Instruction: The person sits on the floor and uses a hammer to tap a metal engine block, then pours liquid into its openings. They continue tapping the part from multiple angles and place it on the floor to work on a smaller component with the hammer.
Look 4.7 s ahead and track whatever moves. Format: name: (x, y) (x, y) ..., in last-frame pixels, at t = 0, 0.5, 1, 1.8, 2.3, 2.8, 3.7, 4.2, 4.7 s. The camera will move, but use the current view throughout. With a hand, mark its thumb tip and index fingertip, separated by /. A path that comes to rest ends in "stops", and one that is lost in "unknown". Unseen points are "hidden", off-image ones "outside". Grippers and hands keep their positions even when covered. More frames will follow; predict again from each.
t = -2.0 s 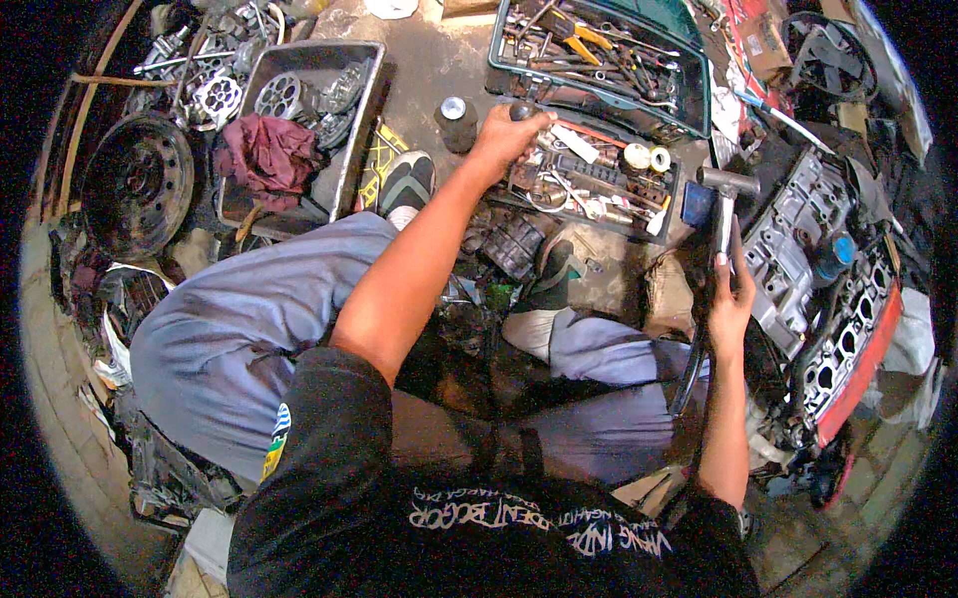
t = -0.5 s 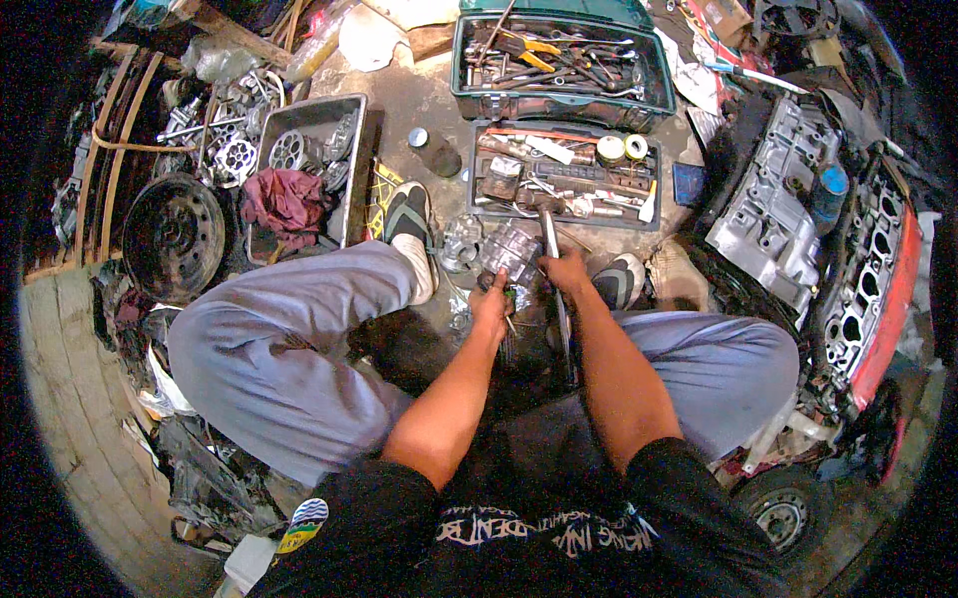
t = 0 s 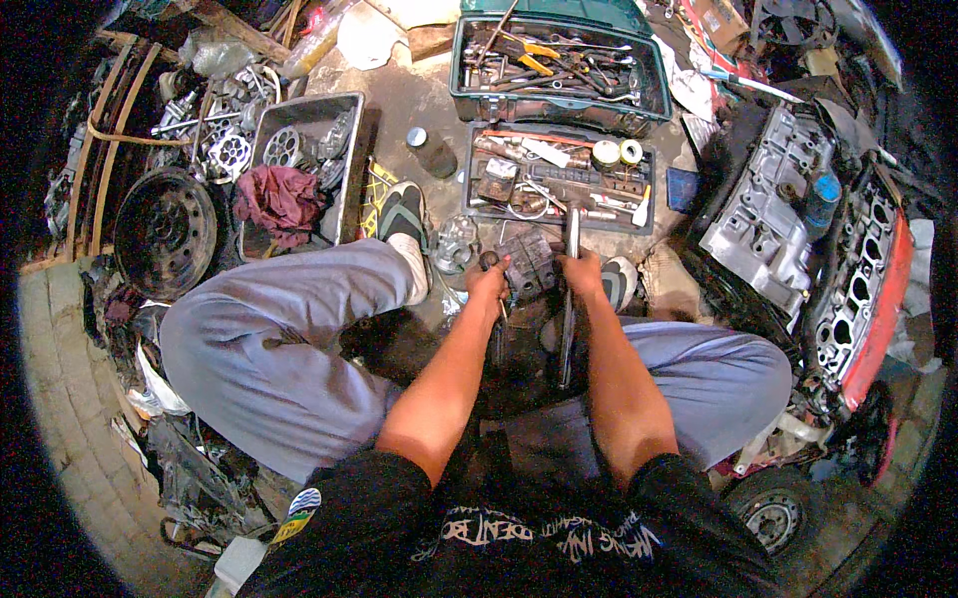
long metal-handled hammer: (572, 266) (594, 263) (630, 269) (644, 261) (656, 252) (660, 257) (664, 268) (642, 252) (640, 246)
dark steel impact driver: (489, 260) (495, 256) (491, 251) (495, 185) (467, 181) (495, 193) (496, 250) (494, 271) (536, 185)
left hand: (509, 255)/(495, 264) (511, 252)/(501, 257) (504, 244)/(486, 255) (514, 174)/(510, 178) (489, 170)/(490, 173) (525, 187)/(519, 185) (514, 256)/(488, 238) (517, 272)/(492, 262) (550, 180)/(549, 182)
right hand: (558, 254)/(561, 249) (580, 254)/(582, 251) (615, 259)/(606, 239) (633, 244)/(632, 225) (646, 229)/(646, 208) (651, 237)/(657, 217) (653, 245)/(653, 228) (631, 242)/(634, 229) (629, 239)/(632, 223)

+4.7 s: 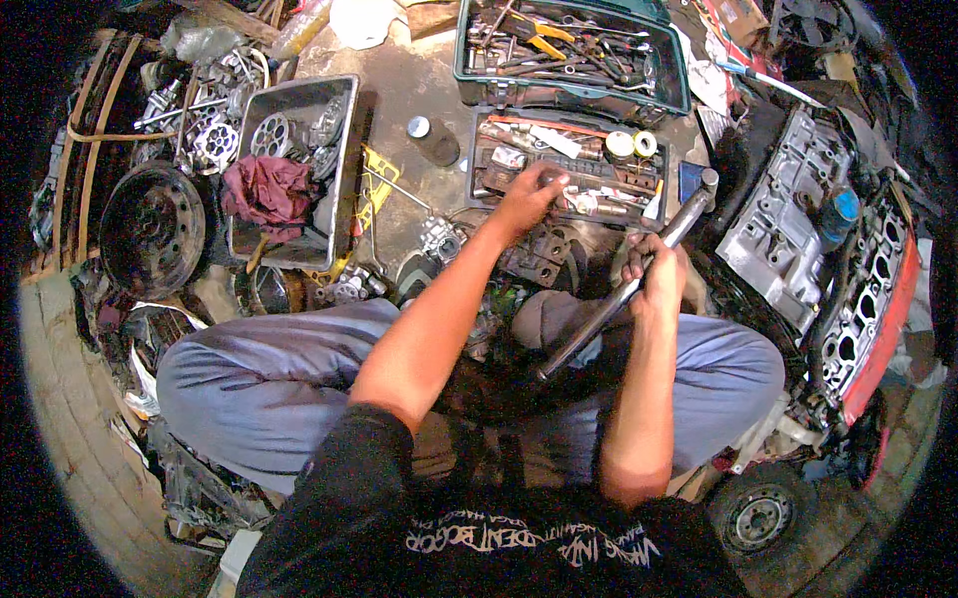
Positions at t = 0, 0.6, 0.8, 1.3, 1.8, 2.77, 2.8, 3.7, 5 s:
long metal-handled hammer: (654, 250) (649, 250) (645, 248) (643, 195) (605, 194) (585, 140) (586, 149) (588, 163) (592, 164)
dark steel impact driver: (546, 179) (536, 189) (533, 190) (528, 197) (517, 200) (517, 203) (517, 203) (520, 206) (489, 193)
left hand: (563, 175)/(560, 176) (556, 187)/(551, 187) (554, 188)/(545, 186) (550, 203)/(533, 188) (531, 202)/(508, 186) (534, 204)/(519, 190) (534, 205)/(519, 190) (532, 211)/(522, 193) (510, 181)/(507, 182)
right hand: (644, 242)/(647, 223) (636, 240)/(638, 221) (634, 237)/(636, 218) (633, 186)/(641, 172) (586, 199)/(573, 168) (567, 149)/(552, 120) (567, 158)/(547, 130) (575, 170)/(551, 145) (579, 169)/(564, 140)

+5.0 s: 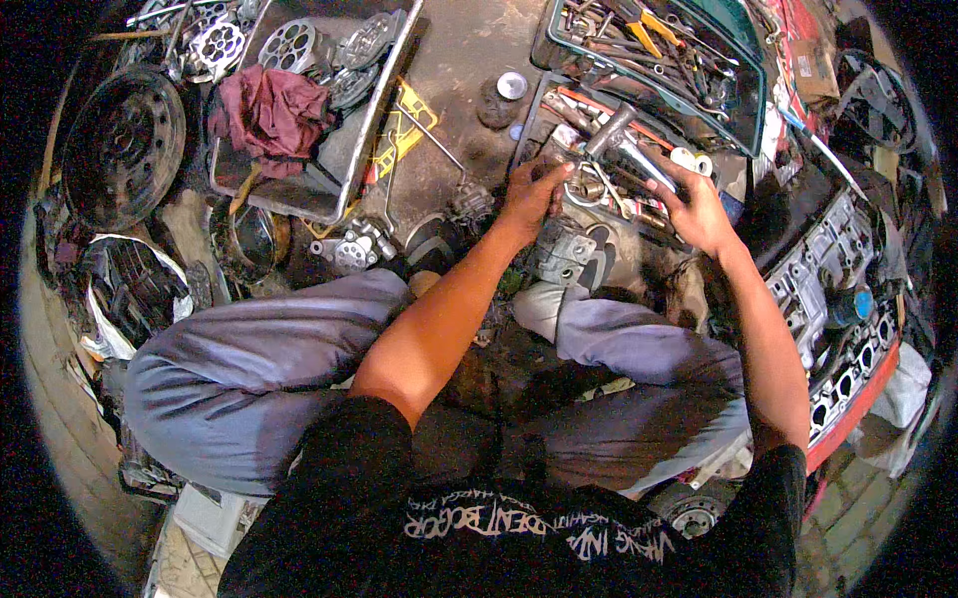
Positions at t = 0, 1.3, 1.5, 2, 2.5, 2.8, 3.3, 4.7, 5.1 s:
long metal-handled hammer: (668, 184) (643, 158) (644, 174) (646, 157) (665, 147) (653, 177) (642, 176) (660, 133) (660, 142)
dark steel impact driver: (542, 173) (560, 190) (562, 192) (563, 192) (567, 194) (561, 193) (562, 197) (553, 199) (556, 206)
left hand: (571, 169)/(562, 166) (585, 201)/(575, 204) (585, 205)/(578, 208) (582, 207)/(574, 210) (585, 204)/(579, 197) (583, 205)/(581, 204) (581, 210)/(576, 204) (573, 216)/(559, 204) (574, 226)/(561, 209)
right hand: (654, 184)/(645, 148) (621, 147)/(637, 149) (621, 159)/(637, 160) (620, 153)/(639, 149) (640, 138)/(649, 137) (630, 166)/(641, 164) (621, 168)/(633, 161) (636, 127)/(648, 130) (639, 132)/(646, 137)

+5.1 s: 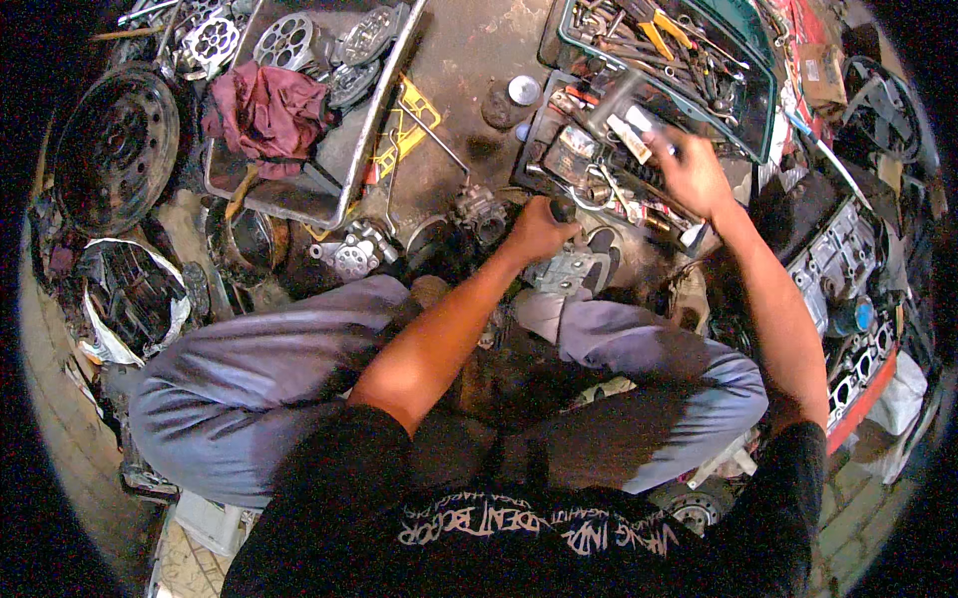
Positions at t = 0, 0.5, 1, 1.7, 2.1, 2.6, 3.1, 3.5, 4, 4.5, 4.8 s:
long metal-handled hammer: (671, 149) (747, 223) (800, 412) (792, 421) (786, 400) (784, 398) (790, 385) (694, 356) (684, 343) (667, 342) (684, 337)
dark steel impact driver: (561, 209) (550, 170) (651, 214) (573, 211) (587, 223) (596, 236) (622, 253) (627, 255) (622, 252) (619, 252) (613, 243)
left hand: (580, 230)/(567, 211) (582, 185)/(576, 175) (752, 267)/(689, 219) (600, 234)/(588, 216) (603, 245)/(599, 230) (616, 261)/(609, 238) (619, 270)/(629, 240) (624, 269)/(635, 252) (623, 274)/(629, 250) (621, 272)/(635, 247) (620, 268)/(618, 247)
right hand: (650, 139)/(656, 142) (758, 202)/(732, 215) (841, 445)/(820, 398) (826, 446)/(802, 407) (823, 423)/(799, 387) (819, 419)/(795, 383) (809, 392)/(788, 363) (689, 347)/(711, 313) (672, 335)/(697, 303) (661, 335)/(679, 301) (676, 328)/(693, 299)

